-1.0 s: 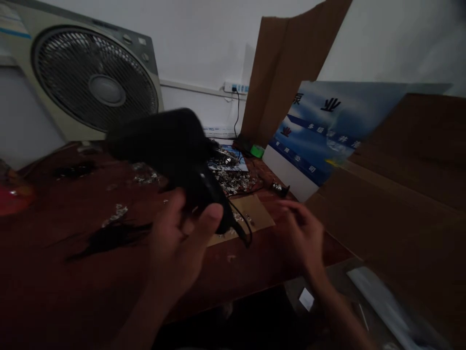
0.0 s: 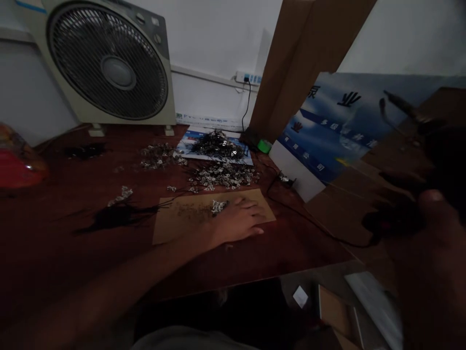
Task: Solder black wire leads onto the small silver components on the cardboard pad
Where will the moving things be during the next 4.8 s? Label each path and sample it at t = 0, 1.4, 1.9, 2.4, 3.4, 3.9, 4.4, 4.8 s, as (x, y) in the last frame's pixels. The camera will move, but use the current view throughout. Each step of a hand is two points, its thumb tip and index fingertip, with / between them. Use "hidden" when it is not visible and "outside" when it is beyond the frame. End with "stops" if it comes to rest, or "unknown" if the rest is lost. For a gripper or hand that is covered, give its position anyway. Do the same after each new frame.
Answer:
black soldering gun: (438, 170) (276, 216) (273, 214) (286, 211) (276, 210) stops
small silver component: hidden hidden hidden hidden hidden (203, 220) (199, 220) (191, 218)
left hand: (262, 232)/(265, 223) (281, 257)/(264, 250) (282, 256)/(268, 248) (287, 250)/(285, 236) (193, 214)/(193, 222) (198, 216)/(201, 223) (194, 216)/(203, 220) (148, 218)/(154, 215)
right hand: (408, 195)/(422, 194) (292, 165)/(283, 170) (294, 153)/(288, 163) unknown

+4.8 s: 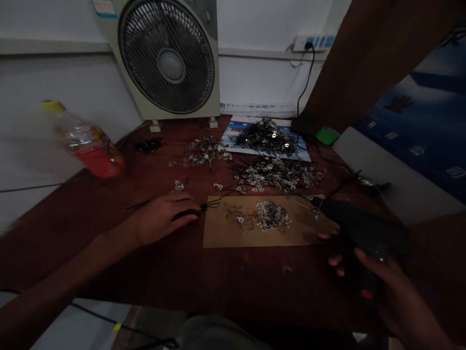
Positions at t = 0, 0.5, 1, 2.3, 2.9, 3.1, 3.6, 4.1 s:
black soldering gun: (364, 235) (362, 234) (362, 231) (338, 258) (330, 251) (327, 247) (336, 250) (324, 247)
black wire lead: hidden hidden (223, 202) hidden (234, 218) stops
left hand: (199, 215)/(203, 211) (190, 209)/(189, 212) (216, 200)/(224, 202) unknown
right hand: (348, 245)/(332, 233) (348, 243)/(336, 232) (349, 243)/(335, 235) (319, 280)/(312, 276) (310, 268)/(306, 270) (309, 263)/(312, 268) (324, 282)/(324, 256) (292, 262)/(297, 253)

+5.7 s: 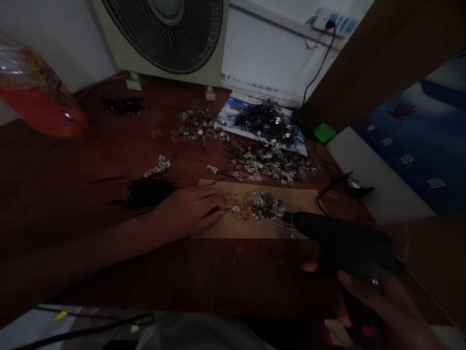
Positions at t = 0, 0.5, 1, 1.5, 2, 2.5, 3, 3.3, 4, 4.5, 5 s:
black soldering gun: (348, 247) (355, 249) (353, 248) (356, 248) (370, 252) (386, 255) (388, 258) (383, 254) (373, 252) (380, 256) (381, 256)
small silver component: (236, 209) (244, 187) (240, 179) hidden hidden hidden hidden hidden hidden hidden hidden
black wire lead: (226, 210) (233, 186) (227, 179) hidden hidden hidden hidden hidden hidden hidden hidden
small silver component: hidden hidden hidden hidden hidden hidden hidden hidden hidden (249, 206) (237, 204)
left hand: (221, 208)/(219, 210) (230, 183)/(227, 183) (217, 178)/(214, 180) (229, 166)/(227, 167) (234, 175)/(229, 175) (251, 167)/(246, 167) (254, 205)/(251, 208) (249, 205)/(247, 208) (254, 204)/(260, 205) (244, 202)/(247, 208) (238, 201)/(236, 204)
right hand: (333, 264)/(318, 273) (341, 264)/(315, 264) (342, 266)/(313, 263) (342, 265)/(312, 260) (357, 269)/(323, 265) (370, 270)/(335, 265) (372, 270)/(336, 265) (366, 267)/(334, 262) (356, 264)/(327, 261) (363, 269)/(328, 262) (365, 271)/(329, 263)

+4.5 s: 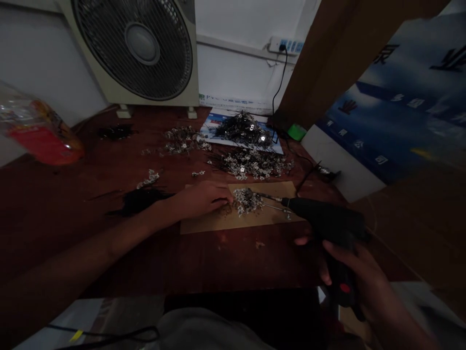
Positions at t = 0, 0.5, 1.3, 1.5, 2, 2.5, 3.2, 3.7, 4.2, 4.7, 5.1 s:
black soldering gun: (331, 223) (331, 223) (332, 222) (331, 222) (331, 225) (308, 222) (288, 219) stops
small silver component: (232, 203) (222, 203) stops
left hand: (227, 200)/(231, 205) (222, 200)/(221, 204) (222, 202)/(227, 203) (222, 203)/(224, 205) (201, 202)/(200, 201) (164, 212)/(163, 216) (202, 196)/(207, 199) (203, 200)/(203, 202) (203, 199)/(202, 202) (204, 202)/(205, 204) (206, 204)/(206, 205)
right hand: (317, 234)/(299, 239) (318, 236)/(300, 238) (318, 236)/(301, 238) (318, 237)/(300, 237) (316, 238)/(298, 242) (298, 242)/(287, 244) (273, 234)/(265, 241) (271, 234)/(270, 242) (275, 240)/(278, 250) (269, 236)/(267, 242) (271, 233)/(272, 245)

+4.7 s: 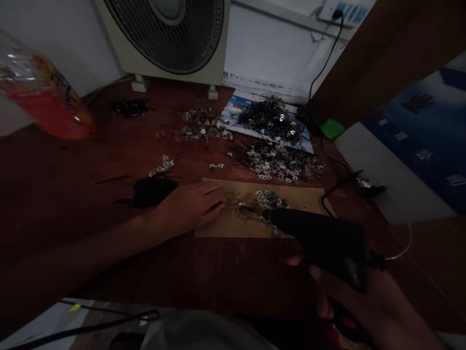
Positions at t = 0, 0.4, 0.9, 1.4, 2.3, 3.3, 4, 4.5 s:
black soldering gun: (326, 241) (326, 241) (326, 240) (327, 240) (342, 242) (384, 254) stops
small silver component: (241, 205) (241, 205) (241, 205) (241, 205) (240, 206) hidden (232, 173) (232, 173)
left hand: (222, 201)/(222, 202) (224, 203)/(223, 204) (225, 202)/(224, 204) (225, 203)/(223, 204) (224, 203)/(222, 205) (235, 180)/(234, 179) (239, 200)/(239, 206) (238, 204)/(239, 206)
right hand: (304, 260)/(294, 260) (307, 256)/(299, 264) (306, 254)/(295, 259) (306, 253)/(296, 259) (317, 262)/(304, 267) (357, 269)/(330, 265) (363, 269)/(333, 266) (360, 267)/(330, 262)

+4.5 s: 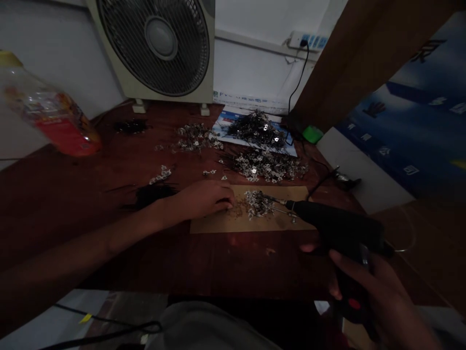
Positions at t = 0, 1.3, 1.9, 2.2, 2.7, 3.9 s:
black soldering gun: (343, 229) (308, 233) (297, 229) stops
left hand: (230, 204)/(231, 206) (204, 207)/(216, 207) (197, 207)/(213, 206) (193, 209)/(218, 204) (193, 207)/(215, 206) (199, 206)/(214, 206)
right hand: (324, 242)/(308, 246) (288, 249)/(281, 251) (276, 242)/(277, 252) stops

